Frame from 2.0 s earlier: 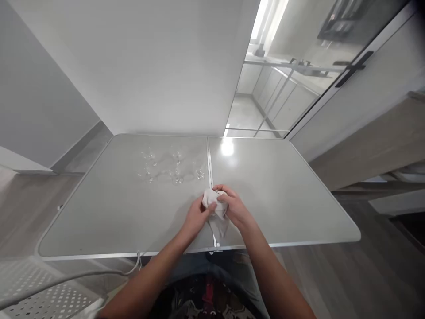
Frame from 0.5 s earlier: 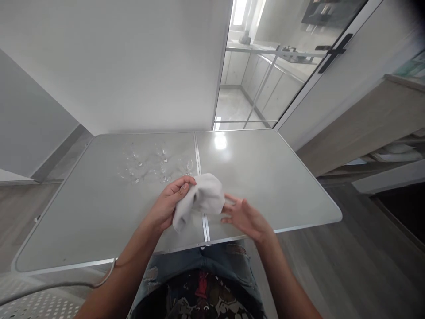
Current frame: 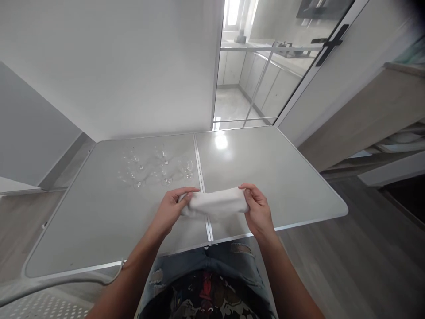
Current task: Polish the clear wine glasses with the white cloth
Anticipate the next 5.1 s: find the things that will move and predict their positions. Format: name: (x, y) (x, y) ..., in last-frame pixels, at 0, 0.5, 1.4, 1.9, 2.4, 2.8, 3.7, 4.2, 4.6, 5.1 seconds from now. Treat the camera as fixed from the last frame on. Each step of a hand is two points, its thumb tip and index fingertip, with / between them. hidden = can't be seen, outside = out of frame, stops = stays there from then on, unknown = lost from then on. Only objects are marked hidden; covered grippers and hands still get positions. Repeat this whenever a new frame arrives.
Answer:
white cloth: (216, 202) (203, 208) (214, 185) (218, 175) (218, 173) (218, 172) (219, 171) (219, 169) (231, 155) (213, 171)
clear wine glass: (188, 168) (188, 168) (191, 167) (209, 174) (211, 173) (214, 173) (212, 171) (213, 172) (203, 163) (210, 169)
left hand: (194, 192)/(199, 192) (194, 204)/(194, 197) (200, 167)/(191, 160) (211, 181)/(207, 171) (211, 180)/(208, 169) (208, 176)/(208, 168) (208, 175)/(206, 169) (209, 177)/(208, 171) (203, 171)/(201, 169) (206, 174)/(204, 183)
right hand: (248, 190)/(243, 187) (218, 212)/(218, 213) unknown

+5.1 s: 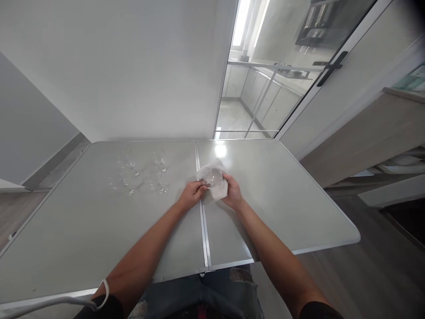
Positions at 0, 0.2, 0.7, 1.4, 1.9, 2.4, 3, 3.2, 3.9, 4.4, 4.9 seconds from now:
white cloth: (216, 183) (218, 169) (219, 183) (210, 177) (214, 186) (201, 188) (203, 193) (204, 194) (209, 193) (209, 194) (206, 198)
clear wine glass: (212, 180) (212, 178) (213, 181) (214, 183) (212, 179) (196, 170) (198, 176) stops
left hand: (208, 186)/(205, 195) (208, 184)/(207, 189) (209, 187)/(207, 188) (209, 190)/(211, 188) (207, 186)/(206, 186) (200, 179)/(200, 188) (202, 182)/(196, 167) (200, 181)/(194, 166) (197, 180)/(195, 170) stops
right hand: (225, 172)/(215, 174) (221, 178)/(214, 172) (224, 172)/(221, 178) (218, 175)/(214, 179) (222, 172)/(215, 170) (204, 187)/(201, 183) (206, 185)/(203, 187) (206, 185)/(202, 182) (207, 186)/(205, 188) (208, 182)/(206, 187) (207, 186)/(206, 188)

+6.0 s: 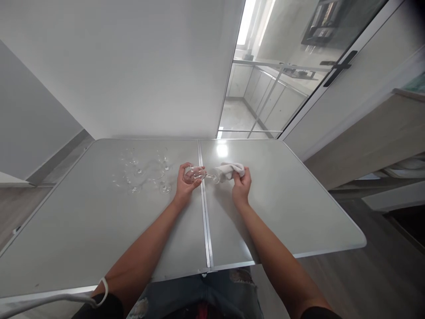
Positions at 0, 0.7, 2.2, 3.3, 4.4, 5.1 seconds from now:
white cloth: (228, 172) (222, 176) (220, 178) (218, 191) (242, 180) (205, 185)
clear wine glass: (197, 175) (196, 176) (196, 175) (200, 178) (242, 163) (239, 162)
left hand: (202, 180)/(192, 168) (206, 182)/(192, 171) (205, 182)/(192, 170) (208, 185)/(196, 171) (205, 177)/(209, 183) (203, 177)/(204, 186)
right hand: (232, 171)/(231, 172) (219, 177)/(222, 176) (221, 181)/(224, 179) (216, 182)/(217, 189) (239, 168)/(240, 169) (199, 183)/(200, 176)

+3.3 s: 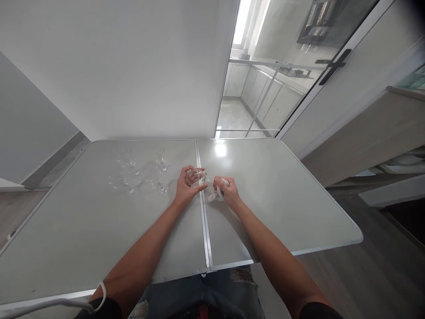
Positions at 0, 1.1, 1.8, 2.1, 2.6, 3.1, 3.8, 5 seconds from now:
white cloth: (217, 191) (240, 180) (204, 185) (179, 208) (206, 194) (218, 173) (215, 189) (205, 181)
clear wine glass: (199, 179) (241, 162) stops
clear wine glass: (161, 183) (161, 183) (161, 183) (162, 185) (189, 177) (195, 174) (201, 179) (196, 175)
left hand: (207, 186)/(194, 172) (203, 177)/(208, 184) (202, 178)/(203, 186) unknown
right hand: (215, 182)/(216, 190) (238, 167)/(239, 169) (197, 183)/(199, 176) (157, 191)/(160, 184) (203, 178)/(204, 181) (222, 173)/(224, 164) (217, 181)/(217, 160) (210, 179)/(210, 162)

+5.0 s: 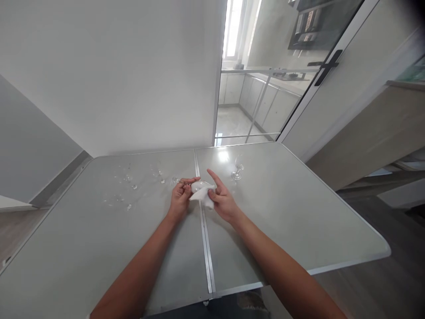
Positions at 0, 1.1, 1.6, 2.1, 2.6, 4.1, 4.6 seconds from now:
white cloth: (203, 193) (201, 194) (211, 184) (208, 186) (220, 179) (216, 185) (217, 189)
clear wine glass: (195, 186) (196, 186) (200, 185) (198, 187) (210, 188) (211, 185) (210, 193)
left hand: (191, 186)/(194, 182) (193, 187)/(195, 183) (196, 189)/(195, 184) (194, 187)/(191, 187) (209, 197)/(206, 192) (202, 193)/(201, 203) (206, 197)/(204, 206)
right hand: (207, 191)/(207, 172) (203, 194)/(205, 174) (214, 181)/(213, 172) (208, 189)/(208, 177) (221, 176)/(225, 172) (222, 183)/(216, 176) (212, 193)/(215, 180)

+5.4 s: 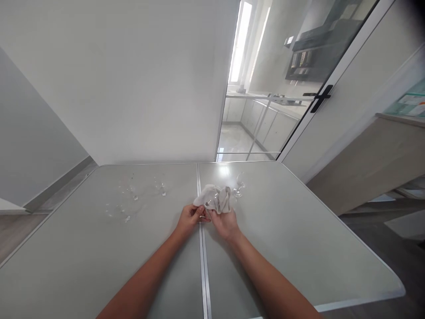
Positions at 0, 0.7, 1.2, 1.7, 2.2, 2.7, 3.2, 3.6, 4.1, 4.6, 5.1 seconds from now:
white cloth: (209, 214) (201, 220) (200, 220) (205, 219) (204, 213) (215, 216) (220, 207) (271, 195) (261, 196) (280, 214) (197, 205)
clear wine glass: (212, 202) (196, 203) (191, 203) (193, 203) (191, 204) (189, 206) (218, 198) (274, 183) (260, 184) (258, 187) (258, 187)
left hand: (205, 207)/(206, 214) (196, 208)/(199, 194) (193, 208)/(196, 195) (194, 209)/(197, 196) (195, 208)/(195, 194) (194, 205)/(191, 192) (201, 219)/(199, 193) (198, 207)/(202, 204) (198, 206)/(202, 206) (201, 208)/(204, 208) (191, 202)/(194, 200)

